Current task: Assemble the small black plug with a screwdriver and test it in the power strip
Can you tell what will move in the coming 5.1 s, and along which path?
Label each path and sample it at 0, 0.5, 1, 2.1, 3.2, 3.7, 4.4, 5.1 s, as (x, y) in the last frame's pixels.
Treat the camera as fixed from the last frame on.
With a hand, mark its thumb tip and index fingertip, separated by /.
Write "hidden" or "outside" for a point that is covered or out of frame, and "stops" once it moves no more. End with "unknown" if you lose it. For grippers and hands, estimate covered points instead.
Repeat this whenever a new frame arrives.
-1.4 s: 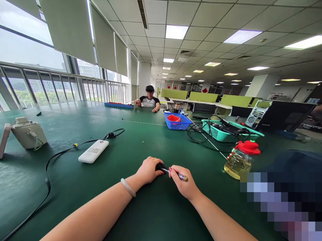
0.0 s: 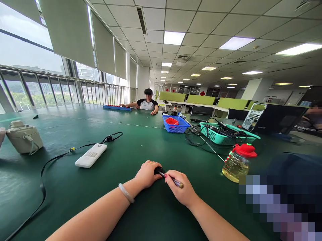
slim tester screwdriver: (173, 180) (165, 192) (169, 181) (175, 176) (183, 164) (182, 166) stops
left hand: (161, 176)/(161, 169) (159, 175)/(161, 169) (159, 175)/(161, 168) (163, 183)/(164, 169) (163, 179)/(164, 172) (161, 182)/(165, 173) stops
right hand: (166, 175)/(169, 186) (160, 183)/(162, 190) (164, 177)/(165, 184) (176, 167)/(172, 180) (185, 160)/(181, 162) (184, 162)/(184, 164) (182, 164)/(181, 166) (181, 162)/(181, 163)

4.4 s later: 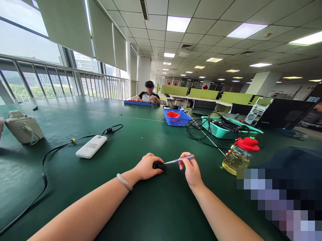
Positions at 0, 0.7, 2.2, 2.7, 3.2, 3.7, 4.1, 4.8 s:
slim tester screwdriver: (180, 159) (181, 159) (179, 159) (178, 161) (175, 164) (180, 159) (170, 164) (175, 160)
black plug insert with metal prongs: hidden hidden (163, 170) (163, 170) (167, 179) stops
left hand: (161, 172)/(164, 164) (161, 172)/(165, 164) (163, 178)/(166, 168) (163, 178)/(166, 167) (163, 176)/(167, 169) (160, 172)/(164, 162) stops
right hand: (182, 156)/(181, 158) (181, 154)/(181, 155) (183, 152)/(185, 149) (182, 153)/(184, 153) (180, 154)/(181, 154) (183, 155)/(185, 150) (168, 166)/(165, 161) (178, 158)/(177, 154)

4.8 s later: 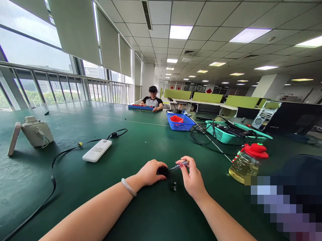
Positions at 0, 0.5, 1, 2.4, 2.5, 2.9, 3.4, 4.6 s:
slim tester screwdriver: (180, 165) (175, 170) (176, 168) (186, 174) (186, 173) (187, 171) (187, 170) (185, 178)
left hand: (165, 179)/(168, 168) (166, 179)/(168, 169) (166, 176)/(169, 168) (163, 167)/(166, 163) (166, 170)/(168, 164) (169, 174)/(170, 167) (171, 184)/(172, 167) (173, 192)/(177, 182)
right hand: (182, 164)/(181, 160) (177, 171)/(172, 167) (177, 169)/(173, 165) (188, 160)/(188, 155) (188, 160)/(188, 155) (190, 159)/(190, 154) (191, 159)/(193, 157) (185, 161)/(186, 160)

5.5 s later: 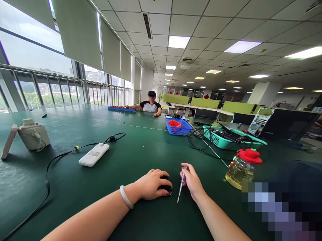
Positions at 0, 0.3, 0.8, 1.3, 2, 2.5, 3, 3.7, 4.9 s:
black plug housing: (164, 180) (164, 180) (165, 182) (164, 184) (120, 180) (89, 177) stops
black plug insert with metal prongs: (169, 191) (169, 190) (168, 189) (168, 190) (118, 172) (84, 160) (79, 166) (85, 165) hidden
left hand: (169, 195)/(173, 188) (169, 194)/(173, 187) (168, 196)/(173, 188) (170, 196)/(171, 190) (93, 183)/(97, 179) (89, 162)/(90, 153) (90, 167)/(86, 162) (88, 165)/(89, 160) (95, 172)/(98, 164)

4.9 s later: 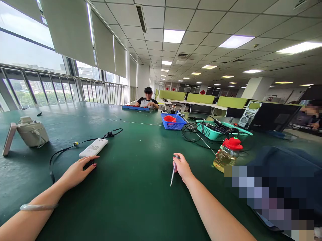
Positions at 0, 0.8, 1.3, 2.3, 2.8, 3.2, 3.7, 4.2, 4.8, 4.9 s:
left hand: (96, 163)/(98, 157) (92, 160)/(90, 157) (91, 161)/(90, 157) (85, 159)/(89, 157) (90, 160)/(90, 157) (91, 161)/(91, 155) (90, 159)/(91, 157) (88, 159)/(92, 155) (91, 162)/(94, 160) (91, 163)/(95, 161)

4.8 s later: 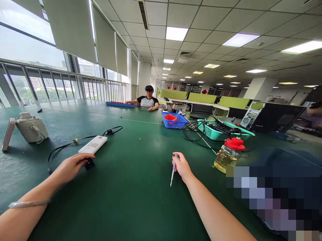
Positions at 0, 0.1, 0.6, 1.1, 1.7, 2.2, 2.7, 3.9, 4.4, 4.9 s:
slim tester screwdriver: (173, 171) (173, 170) (173, 171) (174, 170) (173, 171) (173, 171) (173, 170) (173, 168) (172, 160) (172, 164)
black plug housing: (90, 165) (90, 165) (90, 165) (90, 165) (90, 165) (91, 163) (91, 162) (109, 159) (158, 162) (157, 164)
black plug insert with metal prongs: hidden hidden hidden (78, 162) (82, 155) (83, 164) (84, 164) (102, 160) hidden hidden
left hand: (90, 160)/(93, 157) (90, 160)/(94, 158) (92, 163)/(94, 158) (81, 158)/(80, 157) (83, 160)/(81, 152) (88, 167)/(88, 160) (88, 166)/(89, 159) (106, 164)/(107, 157) (157, 164)/(158, 160) (157, 168)/(159, 161)
right hand: (172, 156)/(173, 154) (172, 156)/(173, 154) (172, 156)/(173, 154) (172, 156)/(173, 154) (172, 156)/(173, 155) (172, 156)/(172, 154) (172, 156)/(173, 154) (173, 153)/(175, 152) (164, 159)/(168, 163) (171, 157)/(169, 167)

